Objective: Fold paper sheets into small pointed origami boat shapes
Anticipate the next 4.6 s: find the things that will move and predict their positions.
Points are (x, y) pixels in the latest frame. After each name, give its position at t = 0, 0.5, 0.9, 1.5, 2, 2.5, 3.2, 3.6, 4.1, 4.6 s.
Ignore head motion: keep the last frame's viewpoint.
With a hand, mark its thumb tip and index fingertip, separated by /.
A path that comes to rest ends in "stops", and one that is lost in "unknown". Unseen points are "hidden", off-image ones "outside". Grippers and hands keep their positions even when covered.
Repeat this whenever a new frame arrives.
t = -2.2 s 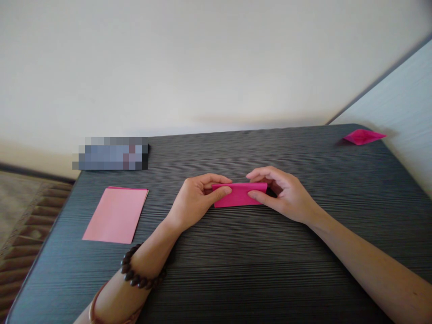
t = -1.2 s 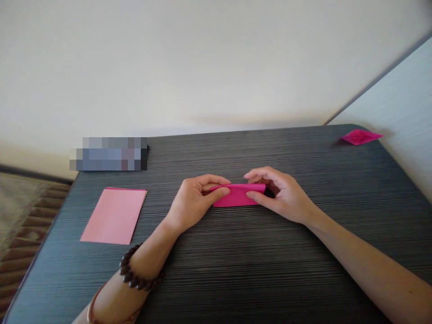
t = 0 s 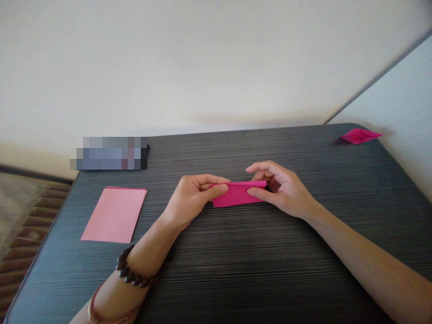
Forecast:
magenta folded paper sheet: (238, 193) (238, 194) (240, 207) (238, 204) (230, 194) (237, 198) (240, 209) (240, 209) (245, 204) (239, 210)
left hand: (229, 187)/(230, 183) (230, 186)/(231, 184) (239, 198)/(237, 198) (232, 192)/(233, 193) (222, 182)/(220, 182) (229, 189)/(229, 188) (231, 201)/(233, 204) (224, 202)/(225, 205) (217, 199)/(217, 202) (225, 197)/(227, 195)
right hand: (250, 193)/(248, 174) (249, 193)/(245, 177) (246, 202)/(244, 201) (250, 198)/(251, 203) (263, 191)/(261, 195) (251, 192)/(248, 192) (247, 200)/(247, 202) (247, 201)/(247, 202) (254, 195)/(253, 197) (249, 200)/(249, 203)

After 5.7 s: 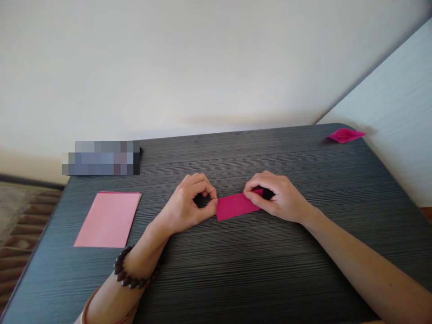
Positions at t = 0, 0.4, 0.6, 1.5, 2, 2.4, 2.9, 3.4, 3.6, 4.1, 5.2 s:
magenta folded paper sheet: (239, 204) (235, 207) (235, 206) (235, 202) (230, 200) (228, 201) stops
left hand: (213, 199)/(212, 203) (224, 197)/(226, 192) (224, 198)/(229, 198) (221, 197)/(236, 191) (216, 194)/(232, 189) (218, 195)/(230, 190) (216, 195)/(229, 190) (221, 202)/(228, 189) stops
right hand: (249, 195)/(248, 197) (243, 195)/(242, 195) (241, 195)/(245, 192) (246, 186)/(247, 190) (244, 191)/(240, 188) (252, 201)/(233, 194) (250, 204)/(233, 198) (248, 205)/(231, 200) (248, 206)/(231, 200) (248, 206)/(234, 201) (248, 206)/(235, 200)

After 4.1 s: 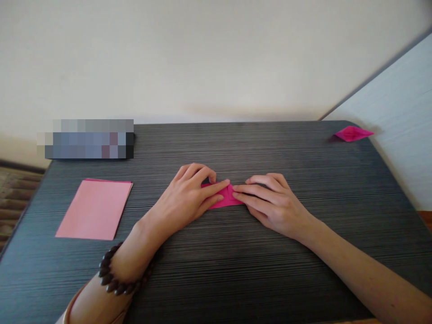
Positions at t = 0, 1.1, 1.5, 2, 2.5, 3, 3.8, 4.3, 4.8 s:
left hand: (220, 197)/(231, 184) (220, 197)/(230, 186) (229, 194)/(230, 187) stops
right hand: (248, 202)/(233, 197) (248, 202)/(234, 195) (249, 205)/(234, 195) (248, 199)/(233, 191) (257, 204)/(242, 199) (246, 196)/(235, 190) (258, 199)/(249, 199) (250, 197)/(238, 190) (257, 201)/(249, 202)

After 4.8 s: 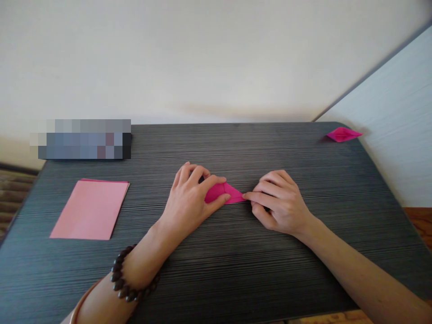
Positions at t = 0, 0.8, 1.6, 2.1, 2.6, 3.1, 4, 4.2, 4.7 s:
magenta folded paper sheet: (223, 193) (225, 196) (231, 191) (234, 200) stops
left hand: (226, 194)/(223, 180) (228, 189)/(229, 189) (221, 185)/(219, 183) (224, 189)/(224, 190) (226, 193)/(231, 189) (217, 205)/(227, 204) (216, 205)/(225, 206) (216, 203)/(226, 200) (216, 208)/(225, 203)
right hand: (253, 199)/(245, 201) (236, 194)/(235, 197) (246, 188)/(240, 187) (239, 190)/(235, 189) (241, 192)/(233, 191) (241, 192)/(231, 188) (240, 195)/(229, 191) stops

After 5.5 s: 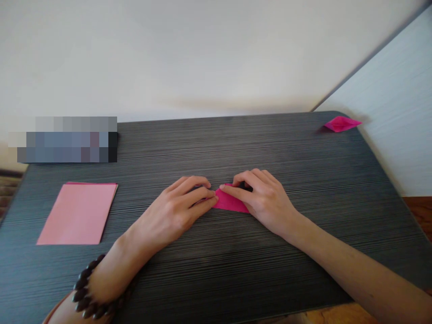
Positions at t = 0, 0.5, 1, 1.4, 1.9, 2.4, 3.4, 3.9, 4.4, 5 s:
right hand: (235, 193)/(221, 188) (235, 193)/(222, 189) (233, 195)/(221, 190) (237, 191)/(227, 185) (233, 188)/(230, 186) stops

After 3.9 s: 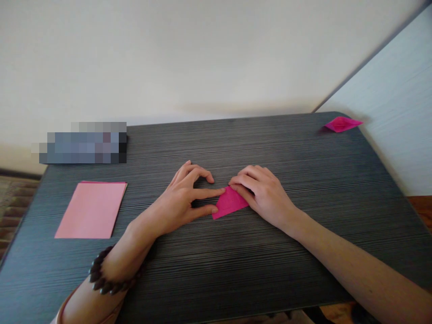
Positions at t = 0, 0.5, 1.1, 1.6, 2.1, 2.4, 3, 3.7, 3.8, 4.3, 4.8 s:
magenta folded paper sheet: (229, 202) (229, 200) (230, 200) (233, 198) (225, 193) (221, 187) (222, 185) (225, 186) (225, 186) (224, 188) (226, 190)
left hand: (215, 207)/(225, 194) (213, 206)/(225, 195) (216, 202)/(223, 196) (221, 211)/(221, 196) (227, 205)/(225, 182) (218, 192)/(216, 184) (213, 188)/(216, 176) (215, 188)/(215, 181) (215, 189)/(215, 184) (223, 197)/(222, 180) (223, 200)/(220, 182)
right hand: (234, 186)/(231, 186) (234, 185)/(232, 186) (235, 186)/(232, 186) (240, 180)/(233, 180) (236, 183)/(234, 178) (232, 191)/(233, 179) (236, 185)/(234, 183) (233, 188)/(231, 177) (233, 189)/(231, 174) (232, 191)/(231, 177) (232, 198)/(234, 180)

